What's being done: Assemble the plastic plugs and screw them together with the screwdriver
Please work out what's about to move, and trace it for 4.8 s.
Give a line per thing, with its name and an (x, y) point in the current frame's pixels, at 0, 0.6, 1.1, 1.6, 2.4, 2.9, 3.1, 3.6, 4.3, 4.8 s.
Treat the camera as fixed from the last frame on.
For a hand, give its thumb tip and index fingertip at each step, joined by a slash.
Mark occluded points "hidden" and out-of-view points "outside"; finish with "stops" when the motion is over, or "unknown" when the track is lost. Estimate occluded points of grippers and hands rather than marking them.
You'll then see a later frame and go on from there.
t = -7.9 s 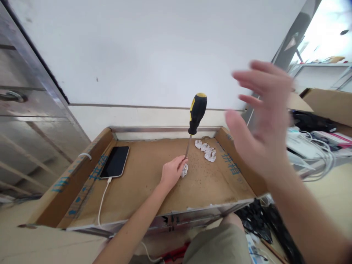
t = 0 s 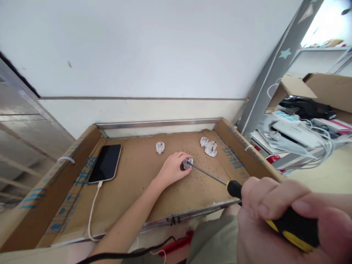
black and yellow screwdriver: (237, 189) (232, 173) (228, 159) (206, 123) (189, 123) (194, 115) (197, 115) (204, 117) (200, 120) (202, 121)

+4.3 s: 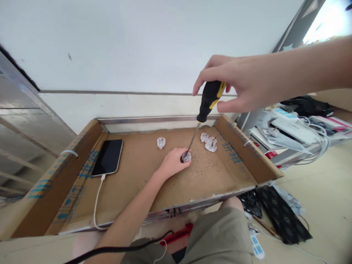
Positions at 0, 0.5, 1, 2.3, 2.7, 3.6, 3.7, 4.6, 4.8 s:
black and yellow screwdriver: (203, 113) (205, 114) (203, 115) (203, 117) (201, 116) (203, 116) (206, 115) (213, 102) (219, 96)
left hand: (189, 162)/(191, 154) (189, 162)/(191, 154) (190, 162)/(191, 154) (190, 159)/(191, 153) (190, 160)/(190, 152) (190, 160)/(190, 152) (190, 160)/(190, 152) (182, 149)/(184, 146) (177, 147)/(178, 142)
right hand: (212, 107)/(197, 97) (211, 105)/(198, 97) (204, 106)/(196, 93) (210, 109)/(198, 99) (210, 114)/(193, 96) (209, 109)/(198, 94) (211, 80)/(216, 82) (238, 94)/(216, 80) (247, 85)/(231, 68)

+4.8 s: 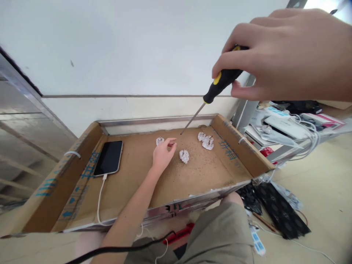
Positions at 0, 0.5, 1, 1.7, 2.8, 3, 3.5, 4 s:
black and yellow screwdriver: (210, 96) (215, 161) (212, 161) stops
white plastic plug: (184, 156) (184, 156) (183, 151) (181, 146) (181, 154) stops
left hand: (175, 145)/(176, 141) (174, 146)/(175, 142) (165, 141)/(166, 139) (179, 154)/(178, 142) (183, 156)/(178, 143) (175, 148)/(175, 144) (178, 151)/(178, 148) (179, 153)/(177, 151)
right hand: (232, 86)/(219, 71) (224, 171)/(226, 163) (178, 149)/(181, 145) (179, 146)/(180, 141) (184, 143)/(185, 140) (183, 144)/(183, 142) (182, 144)/(182, 144) (188, 141)/(189, 140)

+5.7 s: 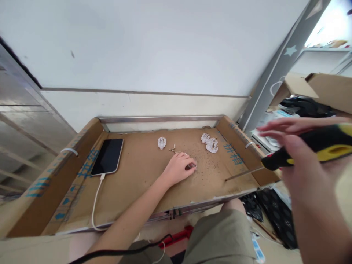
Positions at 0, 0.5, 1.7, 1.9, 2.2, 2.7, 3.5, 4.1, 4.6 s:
black and yellow screwdriver: (272, 161) (247, 152) (233, 144) (229, 138) (231, 133) (229, 136) (230, 132) (226, 128) (230, 141)
right hand: (284, 135)/(293, 133) (306, 110)/(289, 123) (252, 109)/(256, 120) (247, 107)/(251, 119) (288, 104)/(253, 109) (256, 105)/(244, 113) (318, 73)/(240, 109) (283, 79)/(230, 106) (290, 94)/(245, 117)

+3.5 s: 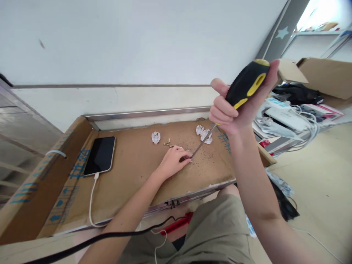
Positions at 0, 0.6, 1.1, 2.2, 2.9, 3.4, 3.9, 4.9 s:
black and yellow screwdriver: (219, 121) (215, 117) (219, 131) (208, 122) (208, 114) (203, 113) (202, 121) (202, 120)
right hand: (308, 48)/(228, 96) (271, 57)/(219, 93) (278, 73)/(233, 104) (238, 70)/(212, 92) (214, 66)/(217, 89) (197, 102)/(203, 80) (181, 96)/(207, 94) (215, 111)/(199, 96)

